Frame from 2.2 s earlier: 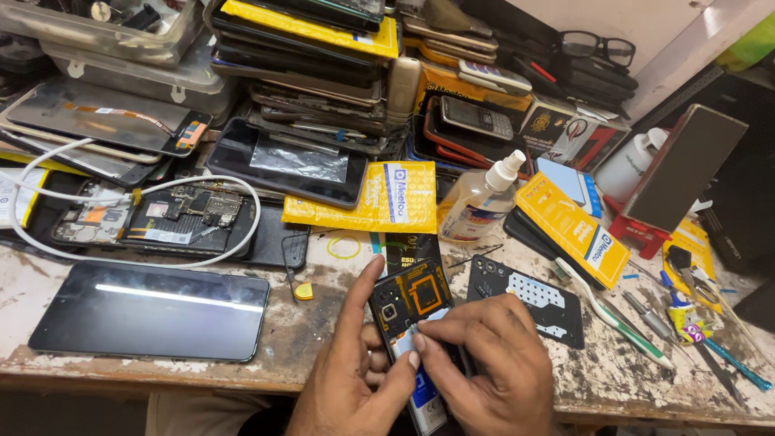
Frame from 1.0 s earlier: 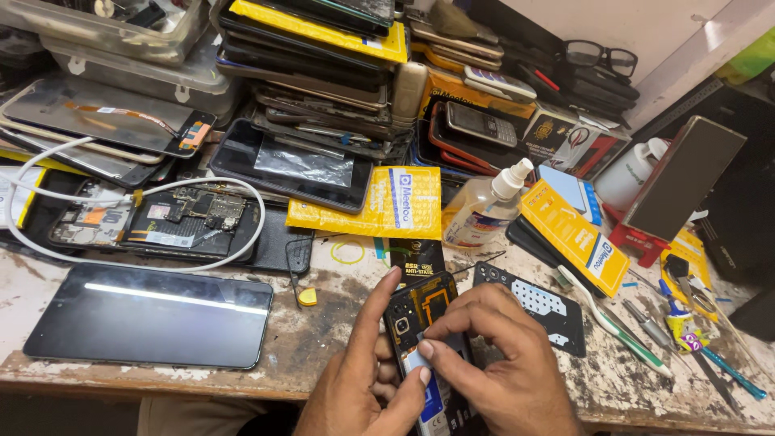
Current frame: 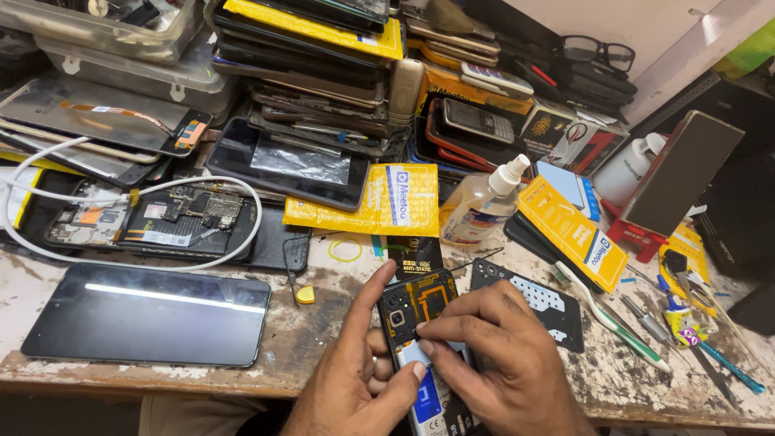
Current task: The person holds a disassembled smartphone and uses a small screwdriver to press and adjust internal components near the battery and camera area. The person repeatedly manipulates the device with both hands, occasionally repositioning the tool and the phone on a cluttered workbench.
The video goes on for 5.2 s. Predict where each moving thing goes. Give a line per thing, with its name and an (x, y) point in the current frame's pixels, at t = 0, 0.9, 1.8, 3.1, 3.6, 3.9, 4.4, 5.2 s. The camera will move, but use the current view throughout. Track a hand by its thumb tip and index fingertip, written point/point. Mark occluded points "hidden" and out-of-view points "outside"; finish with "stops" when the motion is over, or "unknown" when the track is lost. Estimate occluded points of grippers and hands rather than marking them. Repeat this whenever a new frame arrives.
right hand: (435, 355)/(429, 330) (430, 355)/(423, 330) (480, 325)/(474, 311) (478, 340)/(477, 324) (466, 347)/(468, 330) (465, 344)/(470, 328) (467, 342)/(463, 327) (447, 355)/(447, 338)

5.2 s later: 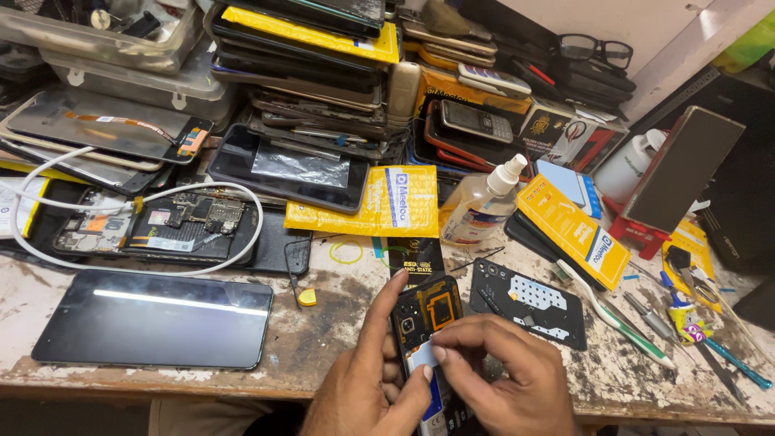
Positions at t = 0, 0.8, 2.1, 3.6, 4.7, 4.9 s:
opened smartphone with exposed battery: (436, 361) (434, 363) (438, 366) (436, 377) (365, 364) (339, 333)
left hand: (421, 374)/(395, 268) (419, 372)/(398, 267) (424, 376)/(404, 266) (416, 379)/(402, 272) (355, 360)/(348, 295) (332, 334)/(315, 273)
right hand: (447, 355)/(447, 338) (441, 354)/(440, 338) (434, 347)/(448, 326) (436, 349)/(419, 274) (461, 429)/(449, 393) (521, 420)/(518, 406)

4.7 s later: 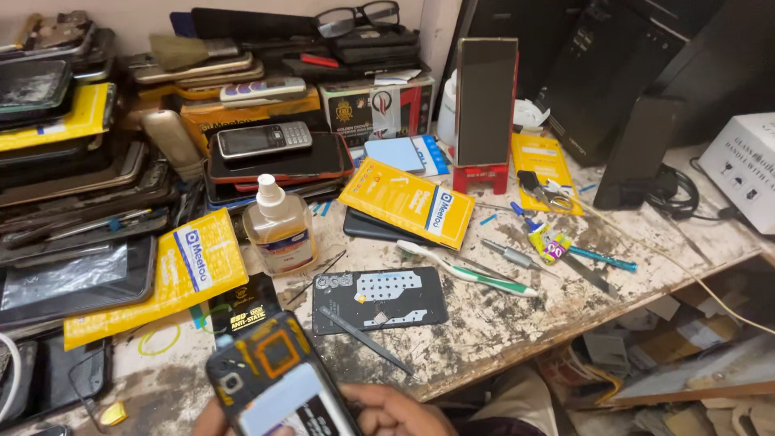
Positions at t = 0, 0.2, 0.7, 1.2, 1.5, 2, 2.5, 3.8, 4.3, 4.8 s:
opened smartphone with exposed battery: (288, 406) (251, 388) (244, 354) (272, 386) (264, 393) (267, 389) (278, 388) (289, 389) (293, 389) (301, 383)
small silver screwdriver: (516, 257) (516, 257) (516, 257) (492, 263) (476, 268) (466, 271) (444, 291) (359, 366) (319, 323) (255, 324)
left hand: (275, 408)/(246, 345) (240, 394)/(201, 341) (277, 362)/(239, 316) (267, 392)/(223, 343) (263, 394)/(191, 328) (272, 391)/(228, 333) (294, 389)/(287, 364) (295, 383)/(298, 380) (288, 380)/(301, 342) (298, 382)/(310, 343)
right hand: outside/(356, 405) (413, 406)/(407, 394) (503, 303)/(504, 291) (523, 228)/(534, 205) (485, 273)/(501, 240) (475, 279)/(487, 249) (461, 300)/(479, 261) (380, 373)/(399, 342) (345, 332)/(356, 305) (288, 335)/(277, 309)

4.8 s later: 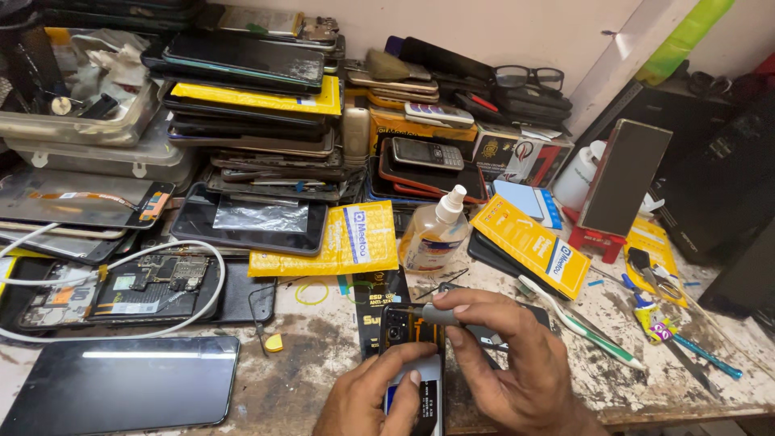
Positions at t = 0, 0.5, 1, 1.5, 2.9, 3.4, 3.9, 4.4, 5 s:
opened smartphone with exposed battery: (413, 381) (418, 385) (416, 387) (420, 380) (399, 390) (344, 366) (341, 372) (335, 380) (355, 371)
small silver screwdriver: (441, 315) (429, 315) (425, 314) hidden hidden hidden hidden hidden (568, 347)
left hand: (413, 380)/(425, 348) (414, 383)/(429, 350) (414, 383)/(428, 353) (417, 380)/(432, 348) (392, 389)/(405, 356) (365, 384)/(367, 366) (356, 387)/(358, 367) (359, 382)/(365, 359) (351, 373)/(358, 352)
right hand: (450, 334)/(462, 308) (445, 344)/(428, 303) (442, 342)/(425, 296) (447, 333)/(428, 297) (423, 334)/(418, 304) (420, 351)/(426, 318) (422, 352)/(425, 317) (396, 362)/(400, 313) (557, 345)/(570, 326)

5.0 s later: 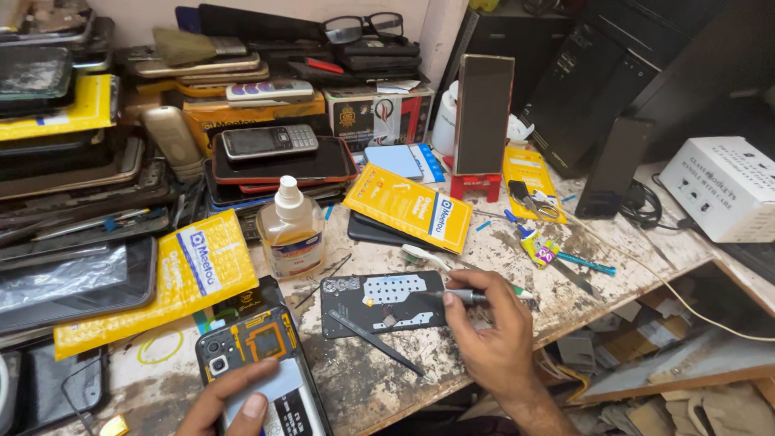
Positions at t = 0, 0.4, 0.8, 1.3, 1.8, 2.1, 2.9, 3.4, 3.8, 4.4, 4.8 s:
opened smartphone with exposed battery: (266, 390) (282, 392) (286, 390) (289, 390) (286, 390) (292, 390) (294, 374) (296, 369) (288, 388) (293, 392) (294, 392)
small silver screwdriver: (460, 296) (450, 297) (381, 342) (375, 344) (363, 363) (364, 337) hidden hidden (330, 334) (329, 338) (328, 341)
left hand: (261, 395)/(265, 368) (290, 392)/(282, 367) (295, 386)/(296, 356) (298, 380)/(300, 371) (296, 379)/(297, 351) (294, 386)/(287, 336) (302, 378)/(295, 340) (304, 378)/(296, 339) (292, 381)/(288, 333) stops
right hand: (451, 297)/(458, 275) (441, 307)/(454, 274) (382, 351)/(387, 315) (376, 356)/(379, 321) (365, 367)/(368, 341) (367, 354)/(367, 324) (357, 372)/(326, 339) (363, 374)/(331, 344) (355, 362)/(326, 329) (342, 366)/(315, 334) (346, 362)/(326, 336)

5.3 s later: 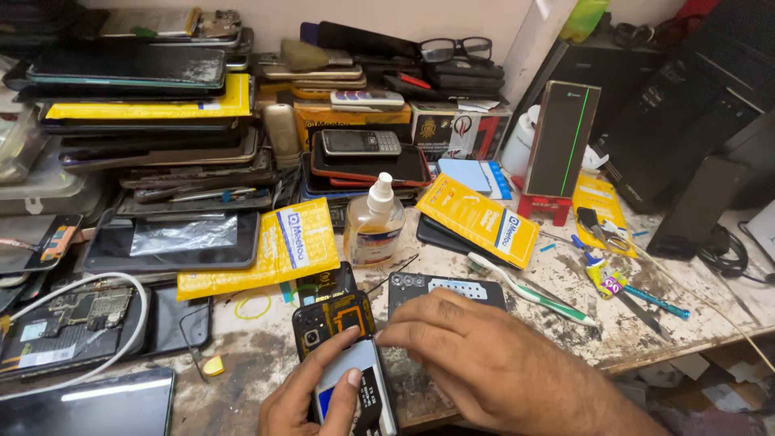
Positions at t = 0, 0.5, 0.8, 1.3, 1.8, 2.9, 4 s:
opened smartphone with exposed battery: (348, 375) (348, 380) (331, 373) (321, 374) (328, 371) (347, 365) (346, 367)
small silver screwdriver: hidden hidden hidden (516, 307) (518, 318) (419, 346) (420, 351)
left hand: (354, 373)/(351, 329) (349, 377)/(347, 336) (338, 372)/(333, 333) (328, 373)/(321, 332) (341, 376)/(327, 331) (357, 354)/(360, 349) (356, 356)/(360, 351)
right hand: (410, 359)/(396, 332) (404, 348)/(391, 319) (400, 358)/(395, 328) (510, 310)/(513, 288) (512, 315)/(516, 296) (417, 352)/(422, 330) (416, 358)/(424, 338)

